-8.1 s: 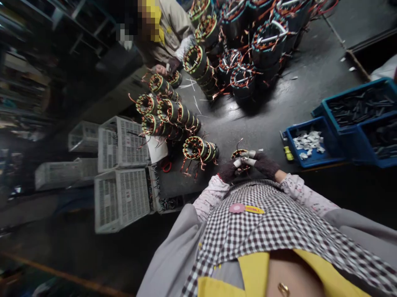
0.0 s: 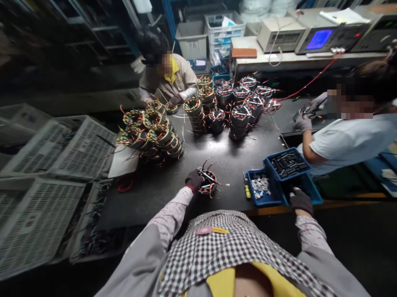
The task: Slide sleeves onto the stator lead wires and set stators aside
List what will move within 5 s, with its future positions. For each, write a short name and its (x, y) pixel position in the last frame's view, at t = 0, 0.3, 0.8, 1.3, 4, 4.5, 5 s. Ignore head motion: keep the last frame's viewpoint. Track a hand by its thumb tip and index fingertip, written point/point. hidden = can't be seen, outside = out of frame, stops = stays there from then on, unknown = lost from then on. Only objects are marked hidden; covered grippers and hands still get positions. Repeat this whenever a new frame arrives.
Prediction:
black stator with white-sleeved leads: (207, 181) (209, 181) (206, 182) (209, 182) (196, 180) stops
black stator with white-sleeved leads: (216, 119) (216, 119) (216, 119) (216, 119) (216, 119) (216, 127) (216, 140)
black insulating sleeve: hidden (301, 195) (224, 188) (230, 188) (206, 185) (206, 185) hidden
left hand: (202, 180)/(204, 174) (202, 173)/(200, 165) (227, 188)/(224, 186) (209, 183)/(207, 181) (198, 174)/(196, 174) unknown
right hand: (290, 194)/(289, 188) (301, 190)/(309, 192) (228, 190)/(228, 186) (230, 192)/(231, 191) (209, 163)/(210, 165) unknown

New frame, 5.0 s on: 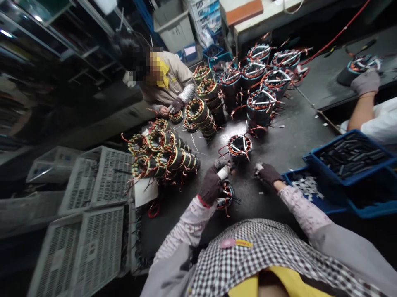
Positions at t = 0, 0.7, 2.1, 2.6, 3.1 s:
black stator with white-sleeved leads: (239, 148) (246, 160) (243, 159) (242, 160) (239, 156)
left hand: (233, 166)/(230, 167) (244, 157)/(240, 153) (244, 155)/(238, 152) stops

